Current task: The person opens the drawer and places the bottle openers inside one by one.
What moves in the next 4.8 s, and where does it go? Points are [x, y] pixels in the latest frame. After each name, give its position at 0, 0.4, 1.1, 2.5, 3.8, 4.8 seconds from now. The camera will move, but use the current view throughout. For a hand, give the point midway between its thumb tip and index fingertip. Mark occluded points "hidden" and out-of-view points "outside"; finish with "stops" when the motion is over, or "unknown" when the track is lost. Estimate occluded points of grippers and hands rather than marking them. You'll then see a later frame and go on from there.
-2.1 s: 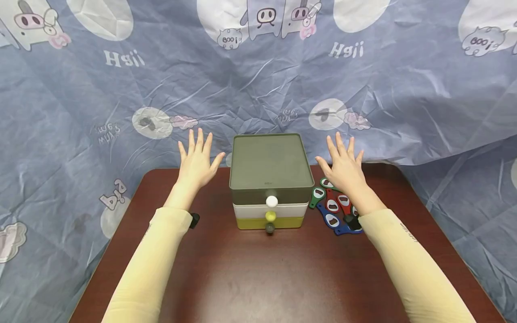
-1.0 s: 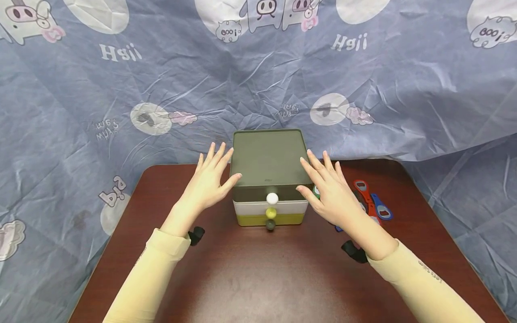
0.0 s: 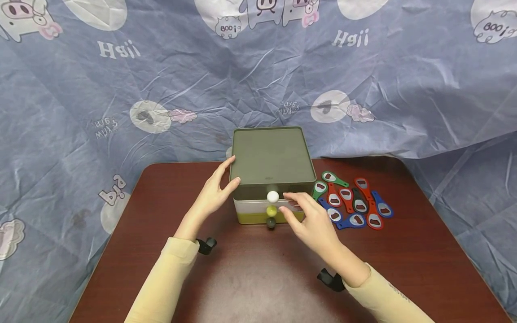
dark green drawer with white knob: [272, 191] [272, 191] [272, 191] [276, 214] stops
right hand: [288, 203] [285, 199] [282, 197] [289, 240] [287, 244] [347, 219]

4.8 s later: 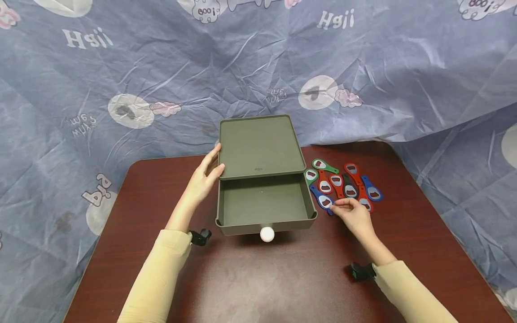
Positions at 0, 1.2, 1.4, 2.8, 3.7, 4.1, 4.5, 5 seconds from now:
blue bottle opener: [322, 199] [320, 201] [322, 202] [273, 209] stops
right hand: [338, 206] [327, 198] [328, 195] [276, 203] [296, 180] [334, 176] [349, 196] [347, 206]

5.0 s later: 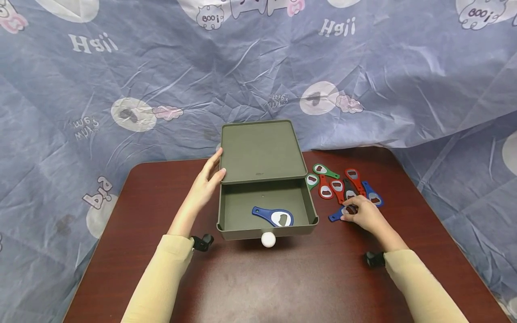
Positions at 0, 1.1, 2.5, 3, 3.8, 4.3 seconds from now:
blue bottle opener: [342, 214] [338, 217] [276, 204] [275, 205] [269, 206] [269, 206]
right hand: [348, 211] [343, 215] [279, 200] [279, 201] [317, 167] [359, 179]

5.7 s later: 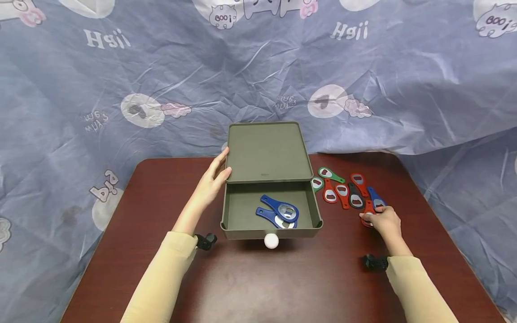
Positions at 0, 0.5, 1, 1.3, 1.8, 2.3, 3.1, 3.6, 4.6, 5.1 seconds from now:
red bottle opener: [368, 214] [368, 216] [358, 191] [338, 182] [296, 198] [277, 214] [275, 222] stops
right hand: [376, 213] [375, 216] [363, 185] [344, 177] [300, 191] [283, 209] [283, 209] [316, 175] [361, 185] [363, 196]

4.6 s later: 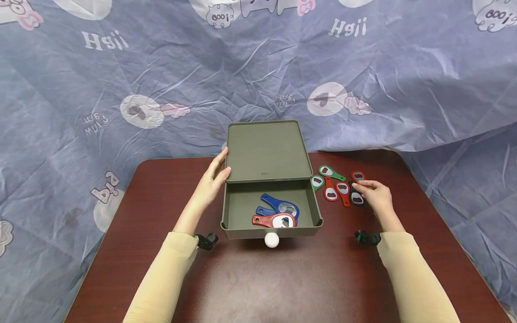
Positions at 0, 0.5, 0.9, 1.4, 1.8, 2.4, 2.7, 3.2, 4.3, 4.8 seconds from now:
black bottle opener: [356, 196] [356, 196] [355, 192] [356, 194] [356, 176] [317, 176] [295, 191] [279, 205] [275, 210] [275, 210]
right hand: [362, 183] [363, 194] [363, 195] [365, 192] [364, 176] [326, 176] [304, 188] [287, 204] [288, 203] [279, 260]

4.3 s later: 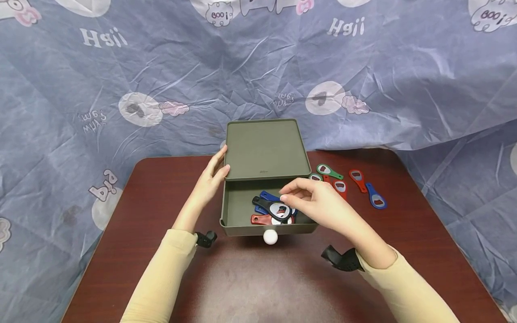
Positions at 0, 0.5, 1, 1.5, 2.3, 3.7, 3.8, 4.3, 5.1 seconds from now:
dark green drawer with white knob: [269, 209] [269, 209] [269, 209] [268, 206] [268, 190] [267, 185] stops
right hand: [287, 200] [278, 256] [275, 244] [275, 234] [275, 194] [271, 214] [271, 213] [271, 205] [271, 225]

